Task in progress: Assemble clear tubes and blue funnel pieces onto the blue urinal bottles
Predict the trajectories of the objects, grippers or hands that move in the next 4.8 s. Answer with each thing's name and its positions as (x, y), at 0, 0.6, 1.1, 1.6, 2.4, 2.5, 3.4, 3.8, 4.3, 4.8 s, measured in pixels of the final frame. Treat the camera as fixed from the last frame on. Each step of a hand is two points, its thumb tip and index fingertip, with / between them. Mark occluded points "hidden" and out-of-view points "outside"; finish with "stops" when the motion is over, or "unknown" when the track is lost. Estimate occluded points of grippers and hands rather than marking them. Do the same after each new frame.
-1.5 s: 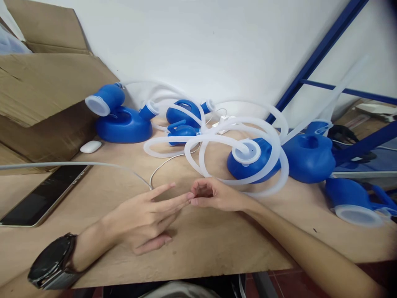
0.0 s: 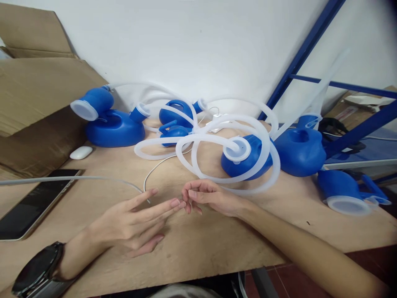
left hand: (162, 231)/(166, 217) (160, 243)/(166, 227) (160, 247)/(166, 230) (158, 249)/(163, 232) (158, 250)/(163, 231) (157, 250)/(162, 232) (159, 253)/(164, 232) (158, 250)/(165, 231) (158, 251)/(167, 229) (163, 258)/(176, 231)
right hand: (187, 194)/(184, 203) (179, 203)/(181, 206) (178, 203)/(179, 208) (180, 203)/(182, 210) (180, 202)/(179, 208) (180, 201)/(179, 207) (179, 203)/(180, 209) (180, 203)/(180, 208) (180, 199)/(181, 206) (180, 204)/(185, 204)

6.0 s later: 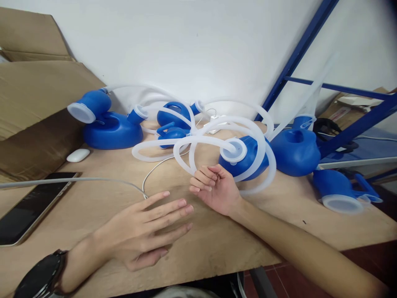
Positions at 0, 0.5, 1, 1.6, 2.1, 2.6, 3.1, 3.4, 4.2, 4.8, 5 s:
left hand: (168, 248)/(189, 229) (169, 245)/(189, 227) (169, 239)/(189, 224) (168, 235)/(188, 219) (167, 232)/(188, 215) (167, 231)/(188, 214) (162, 219)/(180, 210) (158, 197)/(159, 204) (165, 201)/(162, 201) (171, 219)/(162, 210) (171, 218)/(162, 211)
right hand: (207, 168)/(217, 179) (206, 168)/(217, 179) (207, 166)/(215, 178) (209, 169)/(216, 179) (209, 170)/(215, 178) (207, 175)/(213, 177) (196, 197)/(202, 191) (179, 223)/(167, 226) (187, 212)/(163, 211) (186, 220)/(168, 214) (185, 220)/(170, 213)

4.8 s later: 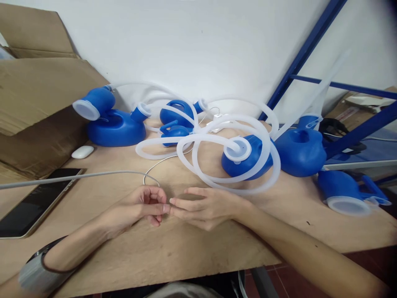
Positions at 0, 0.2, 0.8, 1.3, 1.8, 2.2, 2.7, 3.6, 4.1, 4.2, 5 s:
left hand: (174, 216)/(165, 207) (174, 215)/(165, 208) (174, 202)/(165, 205) (167, 194)/(163, 192) (175, 213)/(165, 207) (172, 212)/(161, 210) (165, 201)/(163, 196) (174, 213)/(163, 212) (174, 184)/(166, 192) (179, 181)/(170, 190) (182, 198)/(176, 199)
right hand: (189, 218)/(171, 212) (187, 217)/(172, 211) (185, 207)/(174, 204) (186, 204)/(175, 200) (187, 210)/(177, 206) (187, 209)/(173, 206) (188, 203)/(174, 199) (187, 213)/(176, 208) (200, 193)/(181, 187) (205, 191)/(184, 184) (202, 206)/(186, 199)

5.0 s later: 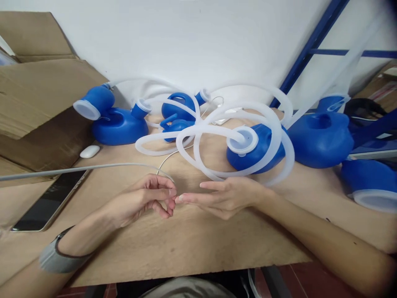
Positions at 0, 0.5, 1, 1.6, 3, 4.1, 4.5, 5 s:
left hand: (181, 195)/(176, 196) (180, 200)/(176, 196) (184, 211)/(177, 205) (179, 209)/(174, 204) (177, 204)/(173, 198) (182, 218)/(177, 207) (179, 217)/(176, 210) (179, 200)/(177, 194)
right hand: (204, 202)/(188, 195) (201, 205)/(190, 198) (197, 209)/(187, 204) (200, 202)/(178, 202) (200, 203)/(181, 203) (197, 213)/(184, 213) (199, 207)/(184, 207) (198, 198)/(181, 199)

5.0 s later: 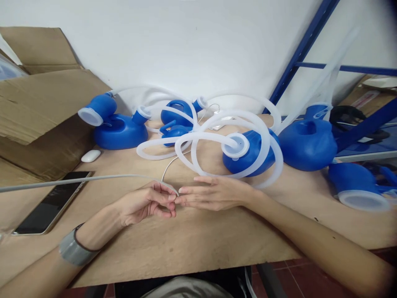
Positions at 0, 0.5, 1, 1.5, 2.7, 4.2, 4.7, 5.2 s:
left hand: (178, 202)/(175, 196) (179, 201)/(175, 197) (178, 194)/(175, 193) (177, 192)/(173, 190) (181, 192)/(181, 194) (187, 201)/(183, 206) (165, 188)/(175, 189) (162, 196)/(168, 195)
right hand: (196, 200)/(180, 201) (197, 202)/(181, 203) (197, 201)/(184, 198) (198, 200)/(181, 197) (197, 190)/(189, 190) (186, 198)/(194, 193) (190, 221)/(184, 223) (188, 191)/(189, 200)

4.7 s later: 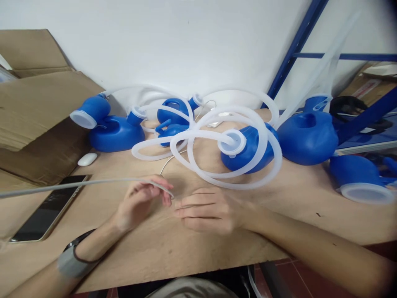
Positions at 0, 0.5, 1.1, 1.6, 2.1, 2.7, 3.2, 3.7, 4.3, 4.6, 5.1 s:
left hand: (160, 189)/(170, 191) (156, 199)/(163, 197) (165, 190)/(173, 194) (170, 189)/(178, 193) (184, 199)/(171, 188) (182, 195)/(168, 184) (180, 196)/(171, 185) (181, 203)/(168, 191) (183, 202)/(168, 194) (183, 201)/(171, 192) (183, 198)/(176, 193)
right hand: (187, 222)/(180, 224) (185, 191)/(186, 201) (182, 193)/(182, 202) (180, 196)/(181, 207) (182, 195)/(186, 209) stops

